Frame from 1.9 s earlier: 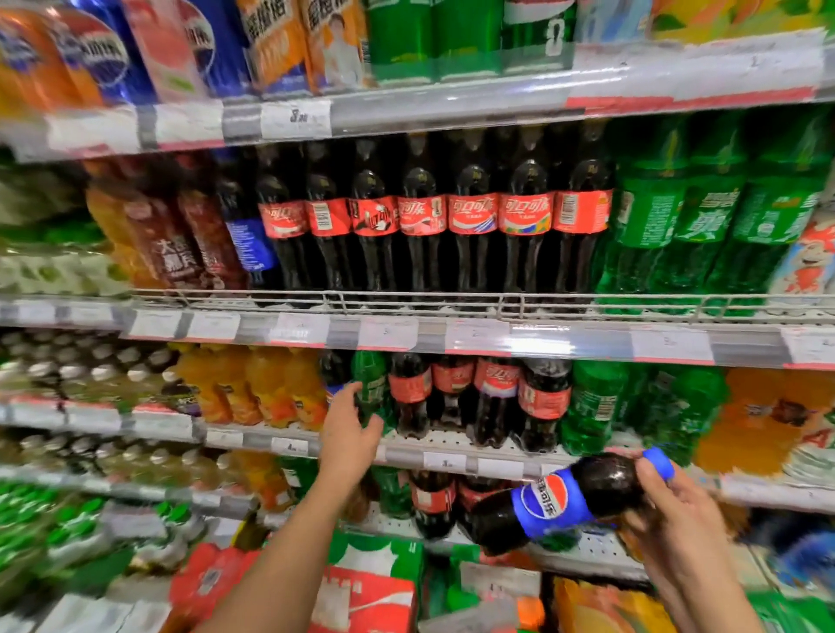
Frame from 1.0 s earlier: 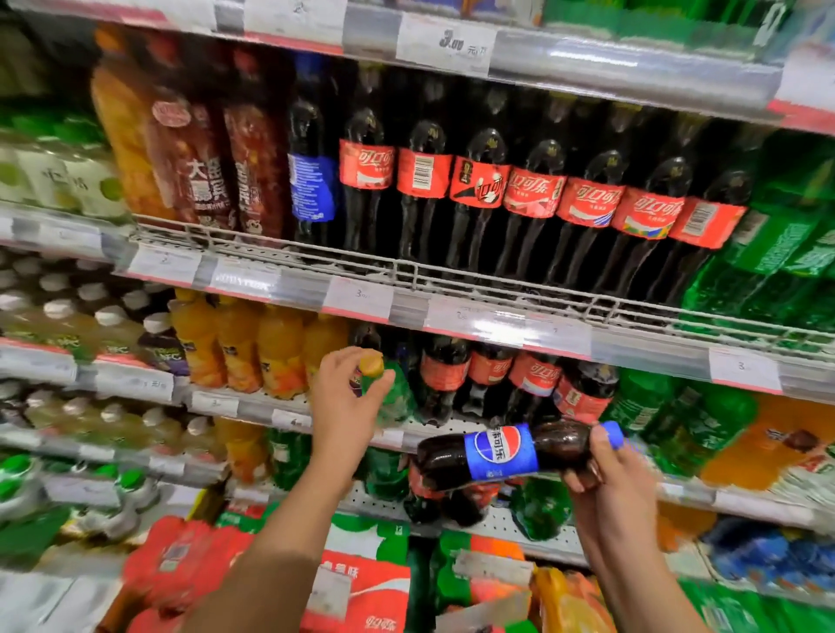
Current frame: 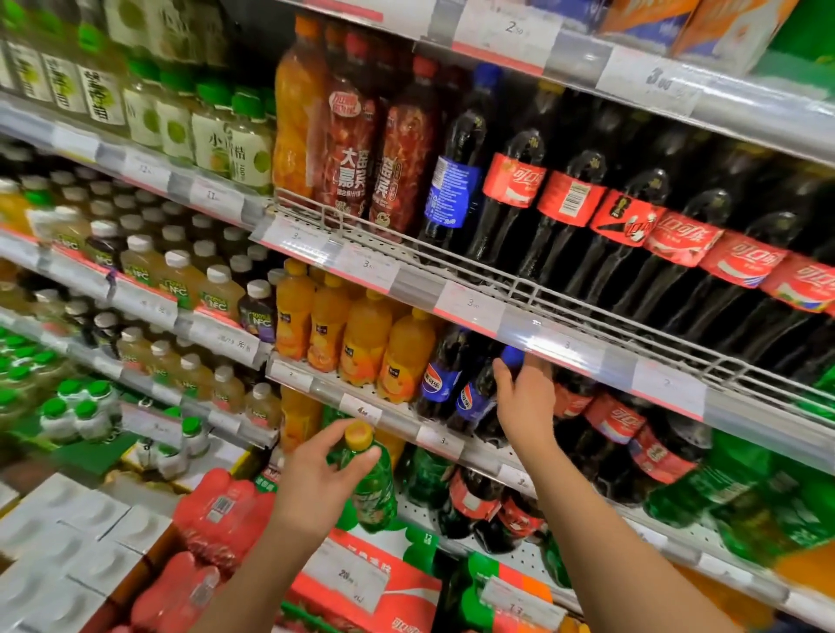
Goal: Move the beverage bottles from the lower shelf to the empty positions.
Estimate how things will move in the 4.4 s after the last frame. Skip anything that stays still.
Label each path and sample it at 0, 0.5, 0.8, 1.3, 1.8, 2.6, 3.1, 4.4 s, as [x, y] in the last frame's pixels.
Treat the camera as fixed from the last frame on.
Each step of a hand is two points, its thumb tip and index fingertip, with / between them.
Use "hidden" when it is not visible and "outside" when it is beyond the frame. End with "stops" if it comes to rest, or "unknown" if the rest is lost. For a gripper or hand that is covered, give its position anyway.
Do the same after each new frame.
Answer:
small green Sprite bottle with yellow cap: [369, 479] [392, 493] [417, 495] [610, 567] [822, 616] outside [815, 528] outside
left hand: [376, 451]/[377, 436] [401, 464]/[400, 445] [424, 466]/[424, 451] [614, 528]/[612, 512] [763, 455]/[755, 415] [704, 465]/[713, 414] [714, 472]/[716, 416] outside
right hand: [500, 359]/[510, 387] [493, 347]/[500, 365] [494, 423]/[495, 396] [551, 556]/[574, 507] [742, 593]/[784, 578] [769, 499]/[814, 523] [771, 496]/[819, 481] outside

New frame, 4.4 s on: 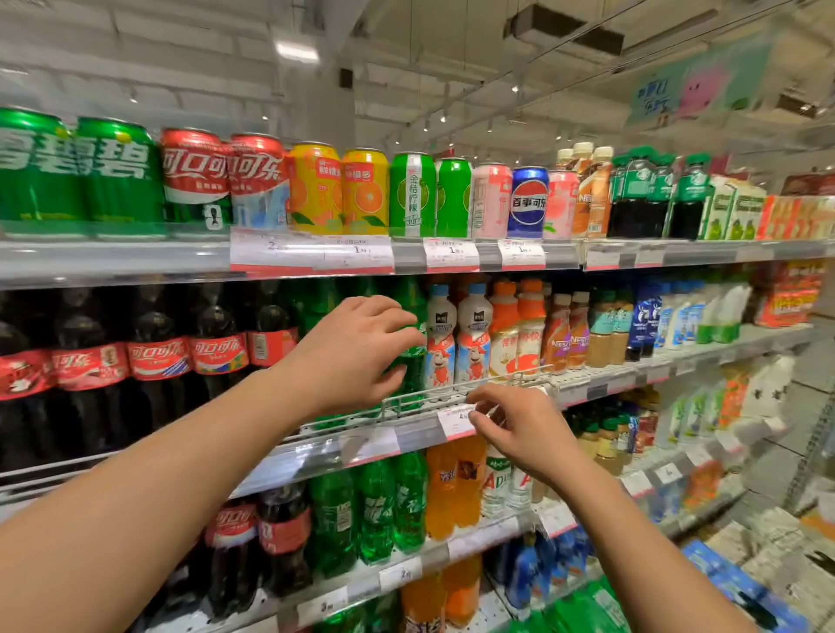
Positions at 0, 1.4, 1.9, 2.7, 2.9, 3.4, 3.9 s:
blue Pepsi can: [527, 204] [535, 197] [442, 204] outside outside outside outside
left hand: [398, 372]/[413, 344] [399, 328]/[399, 272] [406, 322]/[414, 269] outside outside outside unknown
right hand: [469, 412]/[465, 400] [524, 201]/[551, 161] [419, 194]/[437, 147] outside outside outside outside

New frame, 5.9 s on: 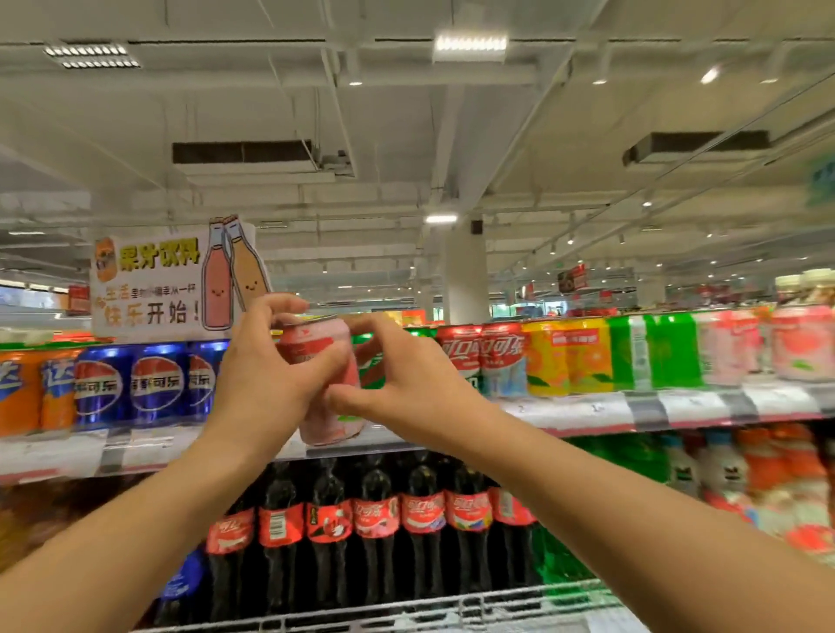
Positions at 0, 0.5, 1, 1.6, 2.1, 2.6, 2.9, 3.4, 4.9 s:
pink peach drink can: [321, 380] [691, 406] outside [787, 336] [782, 343] [785, 342] [785, 342] [785, 342] hidden
left hand: [350, 353]/[310, 306] [726, 387]/[668, 332] [661, 497]/[623, 438] [705, 475]/[658, 409] [699, 475]/[657, 411] [716, 476]/[664, 415] [718, 476]/[663, 416] [687, 485]/[656, 433] unknown
right hand: [326, 397]/[343, 336] [682, 410]/[668, 364] [809, 340]/outside [754, 331]/[783, 308] [760, 343]/[780, 326] [795, 349]/[817, 332] [803, 353]/[814, 337] [793, 352]/[793, 335] outside

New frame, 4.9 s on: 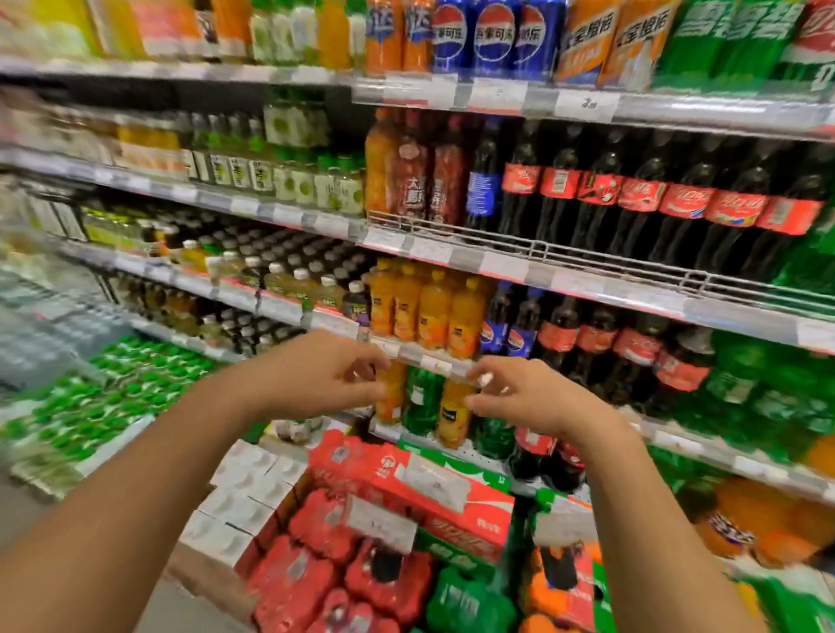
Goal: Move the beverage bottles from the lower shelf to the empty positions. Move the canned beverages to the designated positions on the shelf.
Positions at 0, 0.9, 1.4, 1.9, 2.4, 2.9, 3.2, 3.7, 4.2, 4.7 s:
orange NFC juice bottle with white cap: [333, 31] [333, 31] [333, 31] [333, 31] [333, 31] [333, 31] [329, 31] [293, 53] [264, 128] [226, 194]
left hand: [391, 388]/[396, 368] [341, 265]/[350, 255] [334, 243]/[342, 223] [305, 232]/[316, 224] [275, 216]/[289, 198] [265, 118]/[268, 74] [266, 122]/[269, 76] [274, 126]/[269, 79] [266, 191]/[273, 147] [218, 242]/[236, 215]
right hand: [463, 398]/[466, 374] [441, 297]/[452, 270] [427, 283]/[451, 263] [373, 257]/[393, 232] [299, 157]/[309, 144] [305, 32]/[332, 8] [309, 34]/[346, 18] [273, 64]/[307, 39] [232, 128]/[279, 113] [193, 170]/[243, 179]

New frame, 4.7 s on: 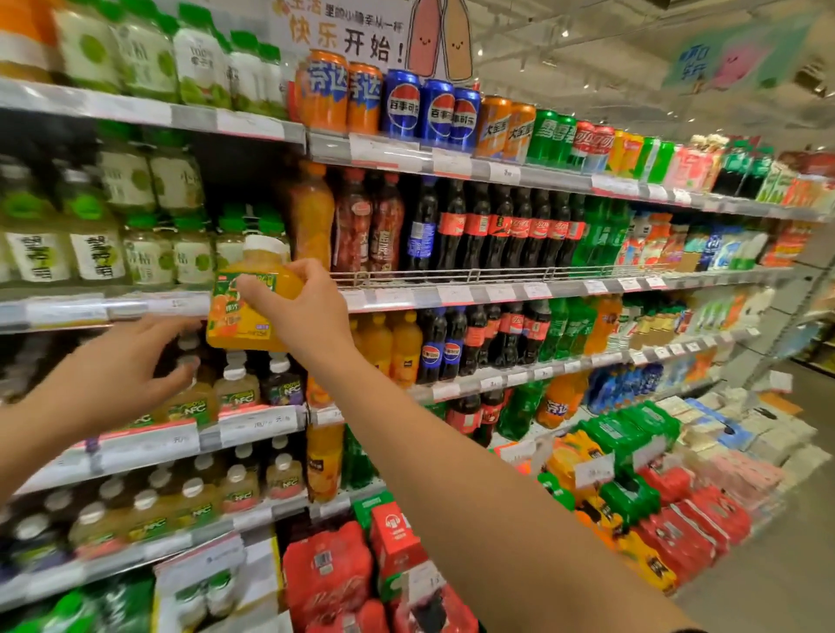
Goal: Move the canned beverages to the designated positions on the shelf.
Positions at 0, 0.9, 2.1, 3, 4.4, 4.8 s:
orange NFC juice bottle with white cap: [253, 298] [140, 374] outside outside outside outside
white coconut water bottle with green cap: outside outside outside outside [0, 428] [152, 363]
left hand: [196, 373]/[204, 324] [35, 462]/[44, 406] outside outside [29, 425]/[25, 407] [64, 339]/[80, 326]
right hand: [236, 276]/[280, 272] [103, 370]/[159, 354] outside outside outside/[9, 429] [136, 383]/[161, 350]

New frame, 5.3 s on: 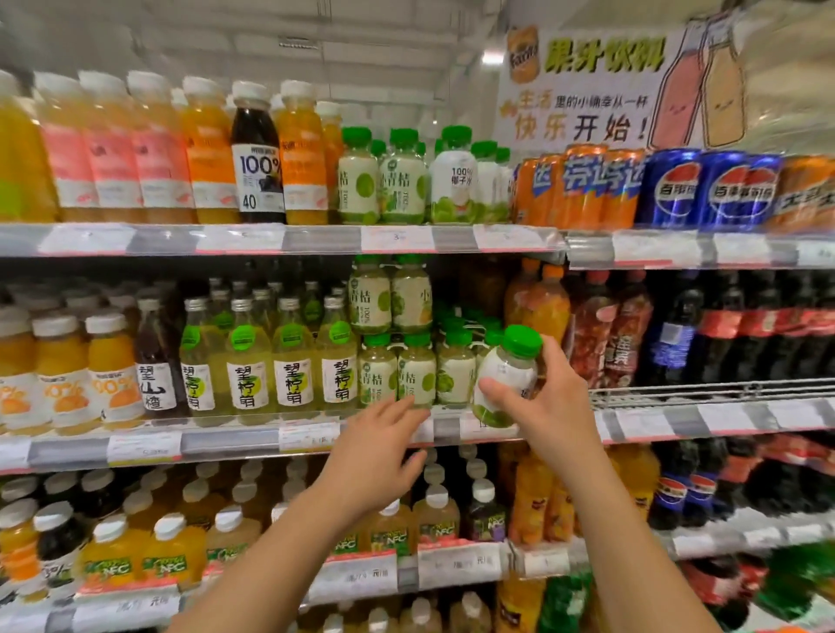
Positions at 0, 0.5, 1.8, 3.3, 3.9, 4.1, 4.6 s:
white coconut water bottle with green cap: [505, 377] [548, 223] [503, 176] [494, 175] stops
dark 100% juice bottle with white cap: [257, 154] [257, 154] [257, 154] [257, 154] [242, 152] [250, 153] [228, 274]
left hand: [425, 449]/[427, 404] [475, 314]/[485, 277] [477, 287]/[473, 242] [159, 304]/[172, 236] [173, 319]/[176, 249] [172, 311]/[172, 235] [148, 310]/[163, 256]
right hand: [481, 385]/[507, 350] [520, 221]/[550, 186] [489, 196]/[521, 162] [232, 114]/[238, 24] [197, 117]/[233, 59] [211, 116]/[250, 83] [190, 228]/[237, 200]

